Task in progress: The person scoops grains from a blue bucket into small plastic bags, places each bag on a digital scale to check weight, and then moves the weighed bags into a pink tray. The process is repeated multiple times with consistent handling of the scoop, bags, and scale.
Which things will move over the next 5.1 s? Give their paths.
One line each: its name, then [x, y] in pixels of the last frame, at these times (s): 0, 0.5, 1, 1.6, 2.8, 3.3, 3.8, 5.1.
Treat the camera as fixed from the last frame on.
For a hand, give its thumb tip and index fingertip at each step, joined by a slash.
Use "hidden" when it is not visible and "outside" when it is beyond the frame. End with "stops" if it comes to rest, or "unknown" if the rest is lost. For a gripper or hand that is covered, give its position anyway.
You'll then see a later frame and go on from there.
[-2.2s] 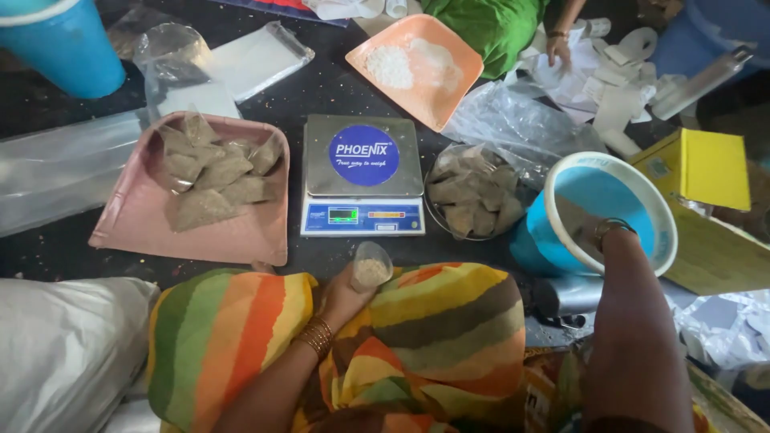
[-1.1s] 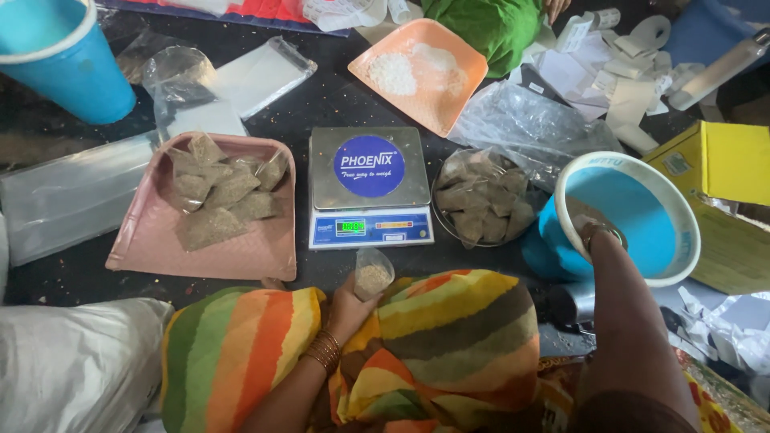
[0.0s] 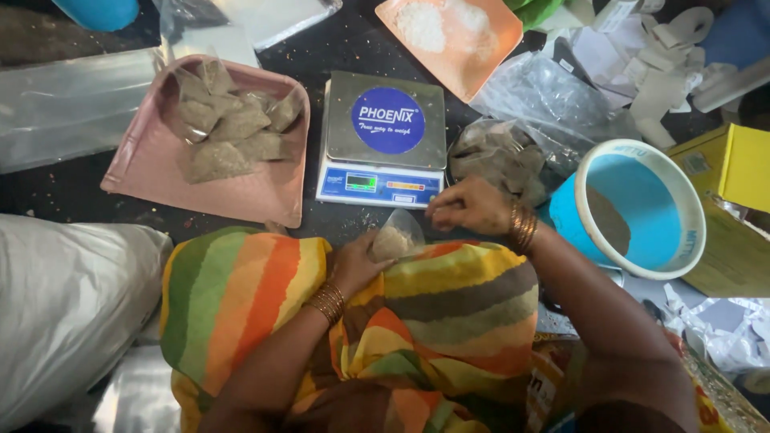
small clear plastic bag of grains: [395, 238] [394, 243] [387, 239] [485, 155] [409, 237] [438, 205] [559, 95] hidden
left hand: [394, 261]/[384, 230] [394, 265]/[383, 235] [395, 262]/[379, 231] [389, 252]/[387, 233] [407, 262]/[399, 236] [400, 256]/[398, 234] [392, 257]/[396, 249] [399, 253]/[405, 245]
right hand: [435, 217]/[430, 215] [411, 238]/[404, 223] [418, 255]/[408, 234] [507, 174]/[510, 173] [435, 246]/[438, 243] [471, 202]/[464, 198] [572, 101]/[576, 103] [471, 172]/[472, 161]

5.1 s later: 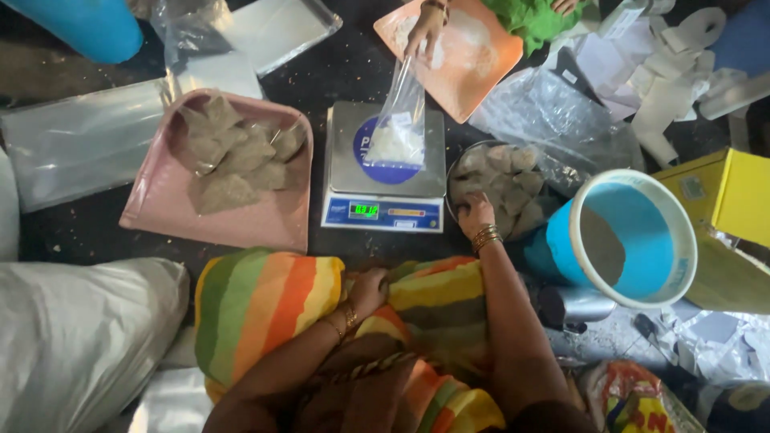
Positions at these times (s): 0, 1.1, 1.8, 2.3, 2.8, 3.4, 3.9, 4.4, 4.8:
left hand: [390, 279]/[395, 271] [398, 309]/[402, 307] [397, 308]/[404, 304] stops
right hand: [459, 201]/[460, 190] [437, 218]/[433, 217] [434, 215]/[430, 215] [433, 216]/[428, 217] [433, 217]/[427, 219] [432, 221]/[426, 224] stops

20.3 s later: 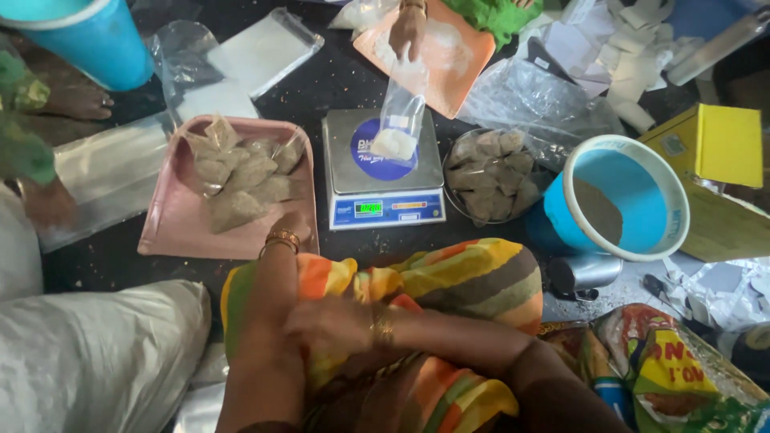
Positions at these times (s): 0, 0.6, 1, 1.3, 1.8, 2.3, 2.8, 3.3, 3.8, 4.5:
left hand: [311, 225]/[311, 219] [302, 205]/[299, 211] [298, 211]/[296, 215] [298, 216]/[293, 218] [297, 217]/[291, 219] [298, 220]/[293, 222] [300, 223]/[296, 226] [306, 222]/[299, 226] [319, 228]/[311, 227] [324, 225]/[316, 222]
right hand: [313, 344]/[290, 331] [281, 350]/[272, 339] [293, 335]/[284, 320] [308, 367]/[302, 358] [313, 373]/[303, 361] [309, 354]/[296, 339] [297, 343]/[289, 313] [384, 242]/[382, 237] [490, 226]/[498, 207] [464, 199]/[471, 185]

